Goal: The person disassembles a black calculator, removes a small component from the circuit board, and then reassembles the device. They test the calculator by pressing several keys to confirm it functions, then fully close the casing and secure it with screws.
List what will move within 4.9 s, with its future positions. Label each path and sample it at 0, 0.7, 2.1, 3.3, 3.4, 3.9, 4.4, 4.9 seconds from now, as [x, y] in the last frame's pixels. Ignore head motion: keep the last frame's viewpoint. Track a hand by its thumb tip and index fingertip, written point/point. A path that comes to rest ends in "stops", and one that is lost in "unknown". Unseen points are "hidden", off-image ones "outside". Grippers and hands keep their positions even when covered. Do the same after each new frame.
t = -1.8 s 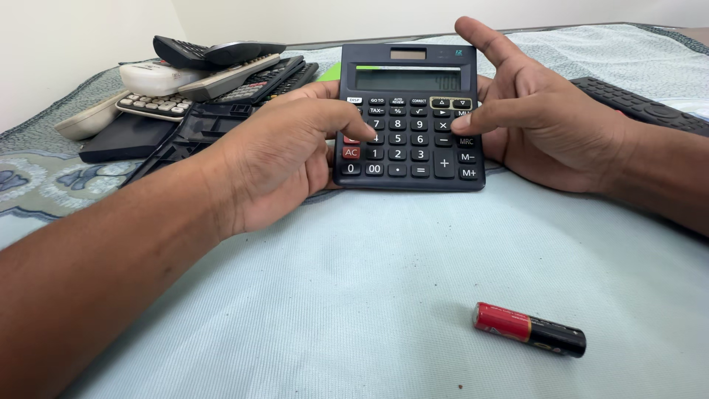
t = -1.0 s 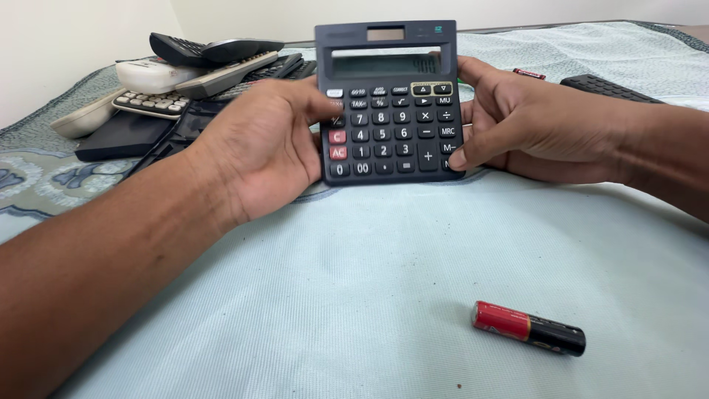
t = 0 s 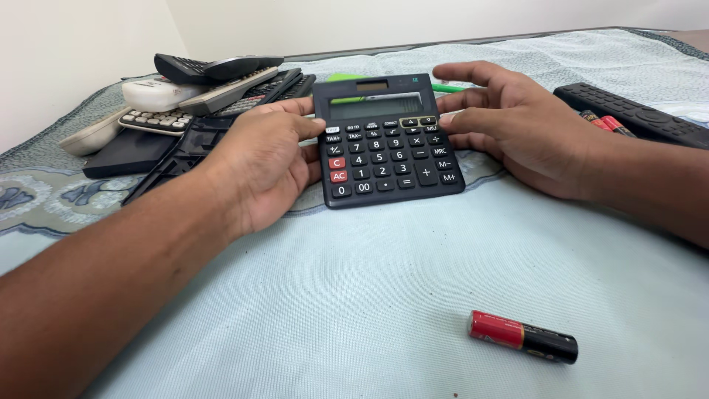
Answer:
black calculator body: [387, 141] [394, 141] [374, 195] [367, 202] stops
black calculator back cover: [186, 155] [186, 155] [186, 155] [173, 116] [165, 101] [347, 135] [372, 179] [372, 192]
left hand: [321, 119]/[349, 107] [315, 112]/[299, 76] [346, 151]/[314, 120] [233, 48]/[210, 35] [228, 9]/[213, 9] [291, 59]/[303, 86] [327, 120]/[318, 138] [330, 132]/[319, 148]
right hand: [444, 123]/[434, 75] [447, 103]/[426, 107] [457, 138]/[443, 108] [455, 90]/[446, 74] [445, 86]/[432, 67] [439, 75]/[408, 74] [434, 120]/[422, 121] [427, 130]/[417, 132]

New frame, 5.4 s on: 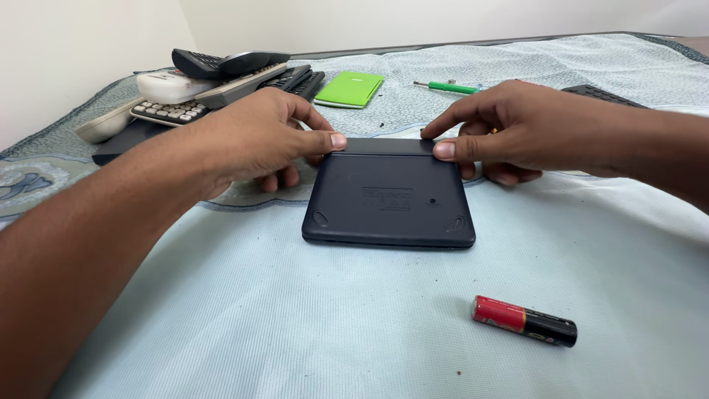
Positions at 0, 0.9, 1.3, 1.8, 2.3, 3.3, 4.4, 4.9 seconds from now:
black calculator body: [389, 198] [398, 207] [394, 207] [372, 208] [368, 209] [369, 209] [368, 180] [373, 157]
black calculator back cover: [389, 191] [399, 202] [394, 203] [373, 203] [370, 203] [370, 205] [368, 176] [372, 150]
left hand: [343, 142]/[327, 147] [381, 167]/[376, 152] [378, 170]/[374, 152] [359, 169]/[365, 145] [357, 170]/[364, 148] [357, 170]/[363, 144] [321, 203]/[338, 132] [356, 167]/[330, 140]
right hand: [432, 154]/[433, 141] [450, 136]/[447, 135] [444, 135]/[450, 129] [437, 147]/[431, 151] [432, 148]/[428, 153] [448, 114]/[448, 114] [460, 133]/[451, 141] [475, 141]/[461, 147]

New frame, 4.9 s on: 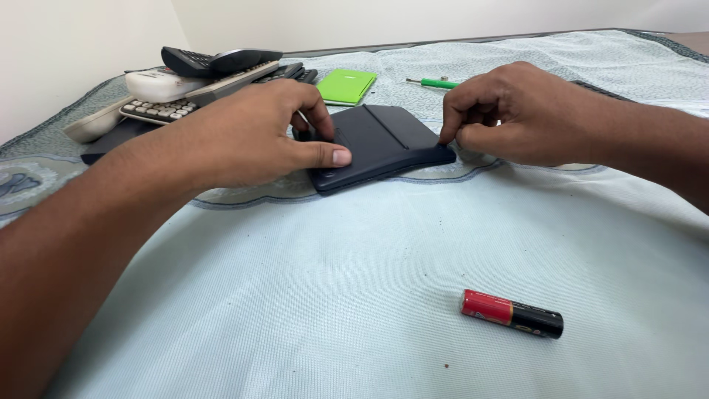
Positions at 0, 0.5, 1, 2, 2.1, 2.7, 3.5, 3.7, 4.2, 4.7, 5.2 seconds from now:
black calculator body: [366, 153] [363, 149] [363, 100] [365, 124] [362, 124] [360, 158] [322, 190] [327, 186] [321, 188] stops
black calculator back cover: [363, 145] [361, 141] [363, 80] [363, 118] [360, 119] [360, 153] [322, 184] [327, 180] [321, 183] stops
tiny black screw: hidden hidden hidden hidden hidden hidden hidden hidden [414, 147] [398, 166] hidden
left hand: [348, 163]/[321, 136] [344, 191]/[327, 138] [342, 98]/[340, 79] [319, 108]/[316, 103] [309, 93]/[317, 107] [333, 99]/[334, 116] [327, 126]/[342, 119] [347, 135]/[341, 115] [374, 195]/[373, 139] [368, 197]/[366, 122] [368, 198]/[366, 124]
right hand: [467, 136]/[454, 142] [455, 135]/[451, 146] [468, 81]/[451, 77] [465, 97]/[449, 100] [466, 96]/[450, 97] [453, 97]/[429, 106] [421, 132]/[407, 138] [417, 133]/[418, 147] [425, 142]/[416, 143] [405, 167]/[399, 164] [418, 154]/[403, 147]

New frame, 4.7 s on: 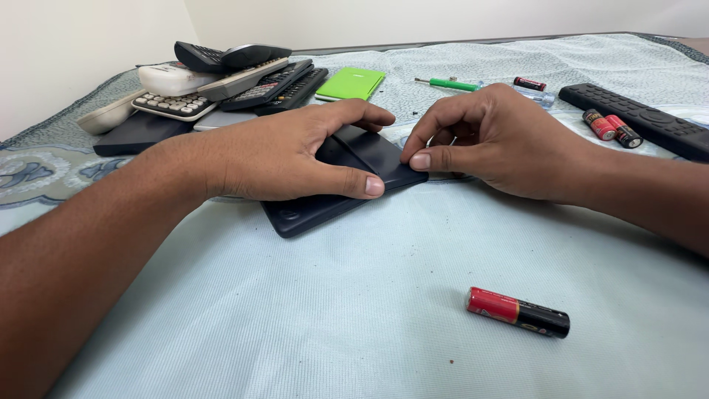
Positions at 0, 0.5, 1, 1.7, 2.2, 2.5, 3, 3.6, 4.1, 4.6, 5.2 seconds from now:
red and yellow screwdriver: [527, 147] [527, 147] [527, 147] [478, 114] [459, 105] [462, 79] [460, 51] [438, 66] [435, 66] [416, 47] [426, 48]
tiny black screw: [408, 165] hidden hidden [440, 187] hidden hidden hidden hidden [406, 157] stops
left hand: [377, 196]/[375, 121] [377, 196]/[375, 123] [379, 198]/[402, 160] [420, 184]/[421, 169] [434, 152]/[431, 149] [391, 142]/[388, 138] [399, 154]/[409, 107] [407, 152]/[418, 104] [405, 155]/[416, 106] [403, 144]/[414, 106] [404, 147]/[421, 73]
right hand: [414, 166]/[408, 163] [427, 154]/[412, 147] [478, 130]/[500, 118] [454, 115]/[445, 119] [458, 114]/[454, 99] [472, 86]/[459, 49] [476, 49]/[467, 34] [451, 73]/outside [440, 71]/outside [410, 68]/outside [426, 68]/outside

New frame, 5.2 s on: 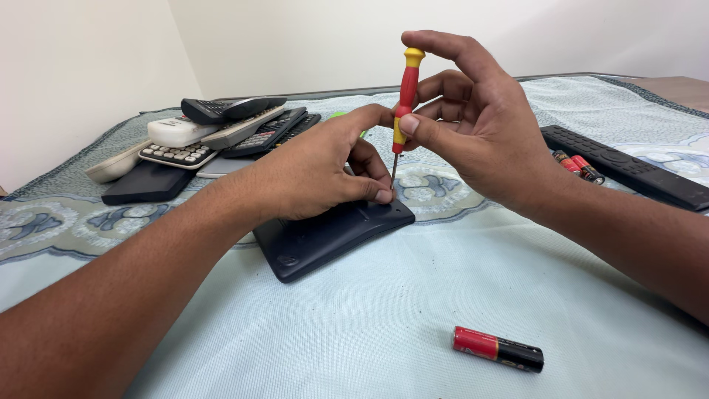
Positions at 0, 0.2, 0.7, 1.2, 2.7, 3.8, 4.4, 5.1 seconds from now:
red and yellow screwdriver: [403, 112] [401, 113] [404, 113] [401, 122] [400, 135] stops
tiny black screw: [391, 196] [392, 198] [394, 202] [396, 207] stops
left hand: [390, 191]/[402, 123] [388, 193]/[403, 123] [389, 191]/[404, 124] [395, 196]/[403, 122] [411, 196]/[399, 188] [405, 132]/[418, 131] [405, 135]/[415, 136] [406, 138]/[416, 114]
right hand: [405, 123]/[406, 39] [404, 128]/[405, 42] [407, 125]/[405, 38] [400, 135]/[398, 55] [400, 132]/[390, 71] [410, 114]/[395, 79] [412, 106]/[416, 85] [413, 105]/[412, 88]

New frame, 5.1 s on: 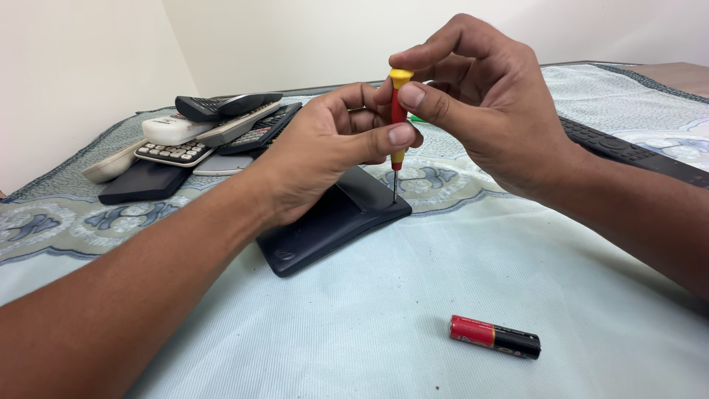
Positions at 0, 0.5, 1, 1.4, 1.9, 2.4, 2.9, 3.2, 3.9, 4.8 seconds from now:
black calculator body: [323, 221] [323, 221] [323, 221] [323, 221] [323, 221] [323, 221] [317, 218] [332, 207] [331, 204] [326, 203]
black calculator back cover: [323, 215] [323, 215] [323, 215] [323, 215] [323, 215] [323, 215] [317, 214] [332, 202] [331, 199] [326, 198]
red and yellow screwdriver: [398, 129] [395, 128] [395, 129] [422, 80] [472, 105] [447, 122] [409, 132] [429, 120] [430, 139] [428, 151]
tiny black screw: hidden hidden hidden [399, 150] [399, 150] [399, 150] hidden hidden hidden [386, 184]
left hand: [404, 128]/[414, 104] [404, 121]/[411, 106] [401, 114]/[407, 116] [375, 110]/[391, 111] [397, 151]/[397, 147] [351, 136]/[346, 136] [387, 199]/[310, 176] [372, 233]/[374, 165] [377, 220]/[359, 157] [379, 214]/[367, 158]
right hand: [410, 94]/[408, 77] [426, 90]/[408, 80] [416, 90]/[402, 84] [440, 60]/[444, 18] [466, 74]/[451, 64] [416, 131]/[417, 128] [391, 155]/[402, 146] [409, 138]/[422, 140] [397, 174]/[395, 170] [397, 186]/[383, 179]

